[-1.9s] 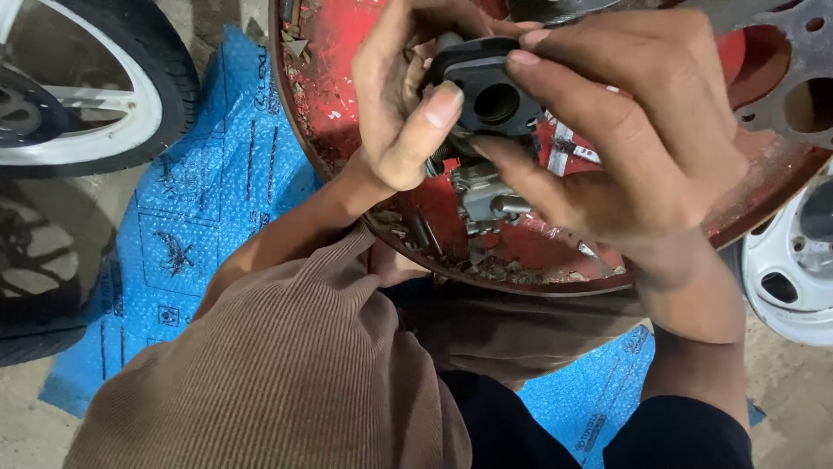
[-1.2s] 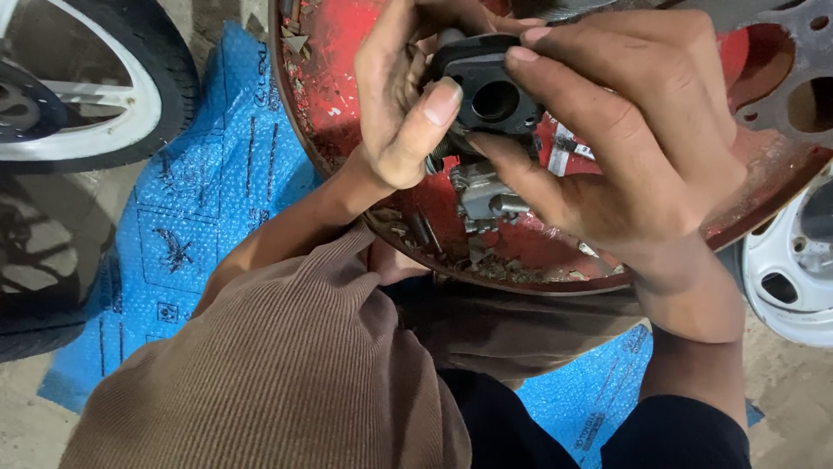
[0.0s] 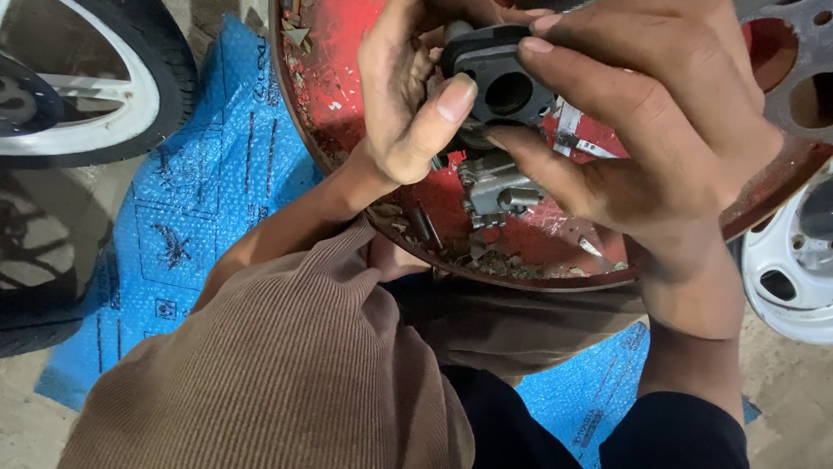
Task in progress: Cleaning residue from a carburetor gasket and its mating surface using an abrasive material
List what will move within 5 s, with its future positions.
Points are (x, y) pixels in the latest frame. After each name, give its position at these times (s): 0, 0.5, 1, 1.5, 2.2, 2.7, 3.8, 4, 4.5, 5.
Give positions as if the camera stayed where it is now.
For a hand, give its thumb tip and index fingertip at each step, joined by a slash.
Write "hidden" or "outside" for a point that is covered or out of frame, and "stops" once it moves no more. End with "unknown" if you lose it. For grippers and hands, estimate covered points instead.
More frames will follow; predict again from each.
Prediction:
dark gray flange gasket: (508, 91) (509, 87) (505, 85) (503, 71) (497, 76) (519, 89) (609, 47) (607, 46) (591, 48) (587, 49)
metal carburetor body: (465, 73) (466, 71) (463, 67) (462, 53) (458, 56) (477, 78) (519, 195) (525, 202) (532, 231) (549, 238)
left hand: (470, 91)/outside (469, 87)/outside (465, 81)/outside (469, 65)/outside (461, 69)/outside (463, 79)/(489, 11) (532, 237)/(541, 171) (541, 246)/(548, 176) (545, 287)/(549, 207) (519, 307)/(553, 189)
right hand: (474, 112)/(526, 58) (471, 110)/(531, 49) (471, 105)/(527, 46) (482, 92)/(526, 38) (467, 102)/(517, 39) (495, 109)/(550, 46) (552, 57)/(687, 14) (552, 64)/(671, 21) (546, 62)/(658, 20) (544, 66)/(652, 22)

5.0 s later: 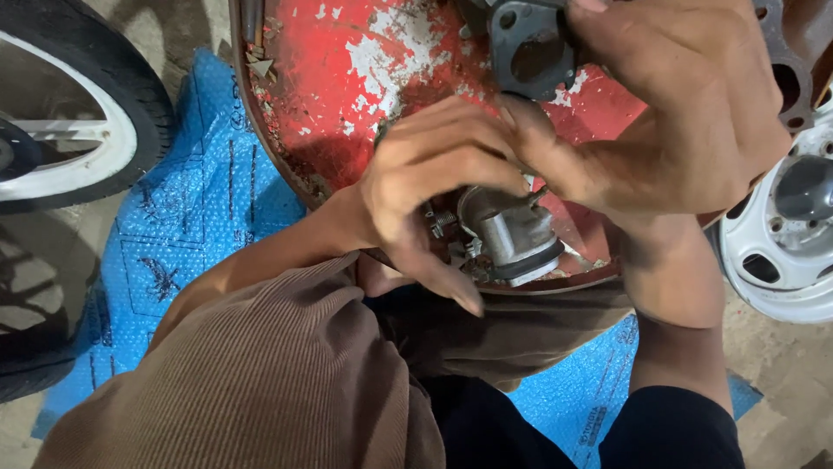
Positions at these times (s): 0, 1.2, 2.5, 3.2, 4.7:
dark gray flange gasket: (532, 53) (551, 51) (516, 126) (445, 105) (431, 72)
small strip of sandpaper: (519, 138) (519, 138) (519, 138) (519, 138) (619, 13)
left hand: (497, 308)/(519, 190) (538, 63)/(595, 24) (485, 172)/(551, 100) (425, 141)/(494, 51) (421, 175)/outside
right hand: (497, 73)/(587, 24) (660, 140)/(775, 13) (655, 148)/(669, 129) (560, 143)/(578, 112) (591, 27)/outside

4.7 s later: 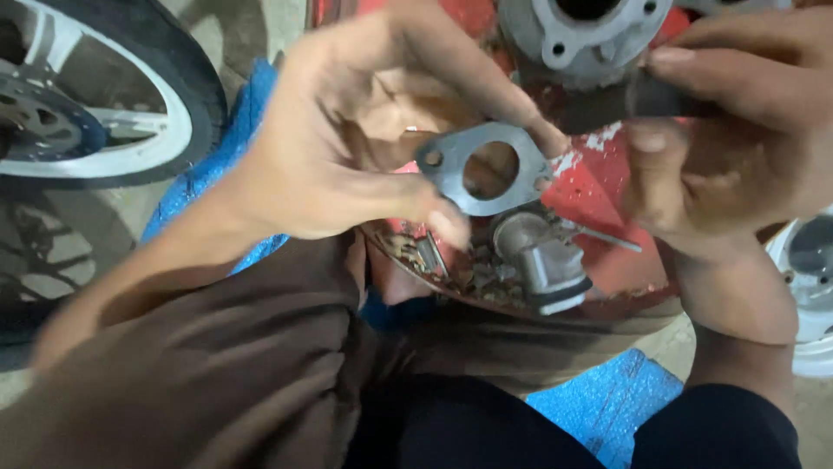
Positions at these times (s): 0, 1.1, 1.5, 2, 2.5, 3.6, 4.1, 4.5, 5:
dark gray flange gasket: (487, 169) (485, 148) (490, 153) (483, 154) (486, 158) (494, 154) (500, 156) stops
small strip of sandpaper: (661, 96) (543, 174) (526, 184) (530, 180) (534, 168) (534, 152) (545, 144) (525, 165) (530, 158)
left hand: (468, 258)/(498, 103) (491, 193)/(481, 106) (500, 211)/(481, 111) (491, 215)/(471, 115) (489, 198)/(475, 119) (466, 164)/(516, 125) (475, 170)/(524, 133) (480, 178)/(524, 124) (483, 184)/(525, 134)
right hand: (635, 111)/(683, 55) (519, 197)/(559, 161) (506, 212)/(561, 167) (513, 191)/(566, 169) (512, 175)/(565, 151) (531, 162)/(561, 151) (523, 147)/(585, 139) (502, 158)/(559, 157) (509, 157)/(568, 153)

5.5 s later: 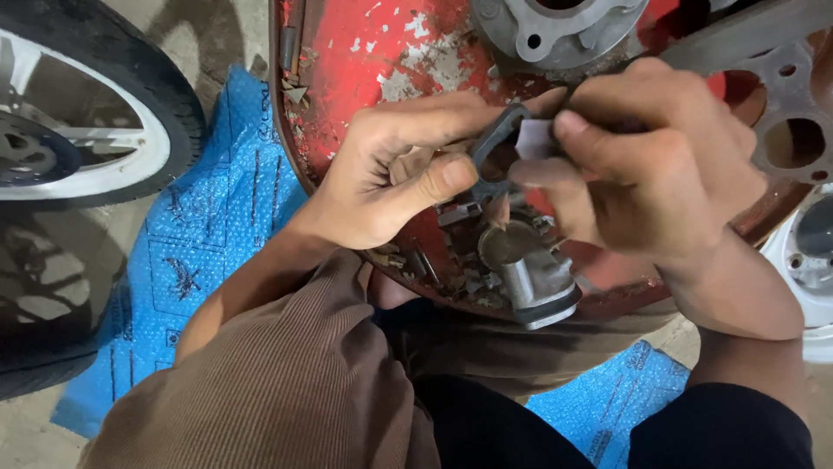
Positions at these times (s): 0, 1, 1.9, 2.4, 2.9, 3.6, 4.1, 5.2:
dark gray flange gasket: (497, 151) (502, 147) (485, 133) (477, 140) (464, 132) (467, 133) (467, 138) (464, 145)
small strip of sandpaper: (538, 139) (537, 134) (568, 132) (578, 159) (580, 148) (507, 171) (513, 167) (526, 154)
left hand: (480, 178)/(520, 131) (484, 181)/(524, 138) (505, 192)/(503, 52) (492, 217)/(503, 75) (480, 197)/(453, 98) (482, 180)/(477, 77) (481, 201)/(487, 83) (473, 190)/(468, 99)
right hand: (522, 130)/(574, 135) (526, 125)/(575, 119) (518, 125)/(541, 72) (506, 161)/(548, 120) (533, 175)/(570, 99) (500, 178)/(540, 168) (505, 168)/(549, 163) (516, 155)/(558, 148)

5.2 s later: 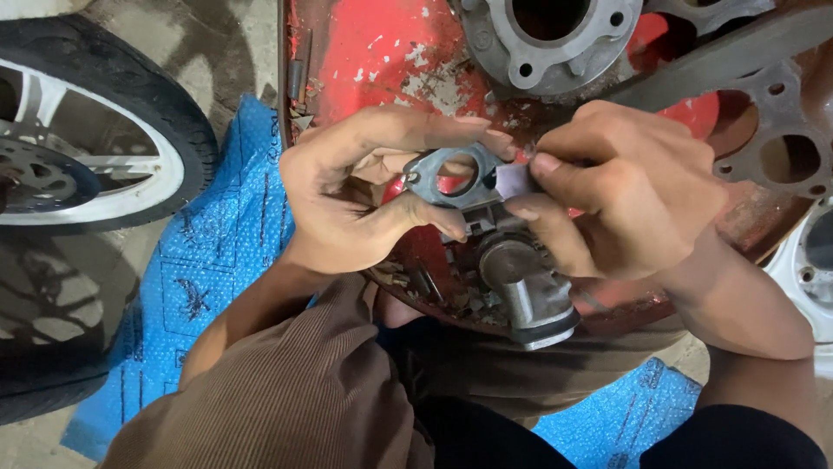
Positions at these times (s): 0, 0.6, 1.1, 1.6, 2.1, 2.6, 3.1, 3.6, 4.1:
dark gray flange gasket: (453, 176) (460, 180) (460, 177) (461, 181) (461, 185) (465, 181) (450, 151) (462, 169) (460, 177)
small strip of sandpaper: (515, 181) (503, 201) (502, 204) (510, 202) (520, 197) (513, 197) (549, 186) (505, 209) (511, 200)
left hand: (465, 217)/(454, 134) (467, 220)/(457, 145) (470, 225)/(454, 144) (460, 219)/(467, 140) (470, 228)/(463, 148) (471, 217)/(477, 133) (434, 197)/(466, 88) (458, 203)/(497, 119) (448, 213)/(497, 121)
right hand: (507, 181)/(545, 175) (499, 213)/(537, 193) (499, 209)/(535, 192) (506, 213)/(544, 196) (517, 206)/(552, 187) (512, 211)/(544, 190) (517, 201)/(543, 150) (490, 212)/(521, 185) (496, 202)/(529, 178)

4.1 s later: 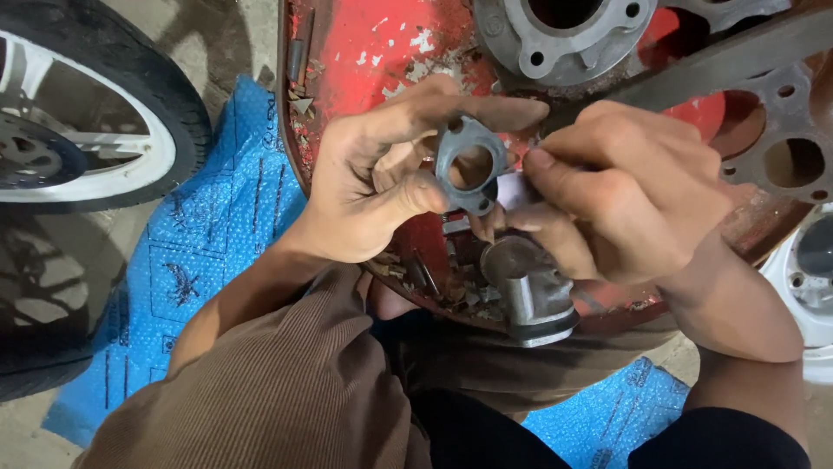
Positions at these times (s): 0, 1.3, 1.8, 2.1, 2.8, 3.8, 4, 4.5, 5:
dark gray flange gasket: (470, 165) (471, 170) (469, 171) (469, 168) (473, 175) (479, 180) stops
small strip of sandpaper: (517, 191) (517, 192) (516, 193) (519, 184) (513, 194) (509, 199) (504, 203) (502, 203) (506, 197)
left hand: (457, 202)/(510, 108) (442, 203)/(481, 147) (441, 204)/(481, 145) (442, 198)/(488, 133) (447, 203)/(486, 147) (451, 208)/(503, 142) (457, 198)/(510, 142) (460, 200)/(517, 132) (453, 204)/(509, 135)
right hand: (502, 193)/(537, 170) (510, 206)/(544, 176) (510, 204)/(539, 175) (507, 202)/(540, 171) (512, 206)/(538, 180) (516, 230)/(531, 179) (483, 204)/(521, 186) (497, 215)/(524, 186) (507, 215)/(532, 181)

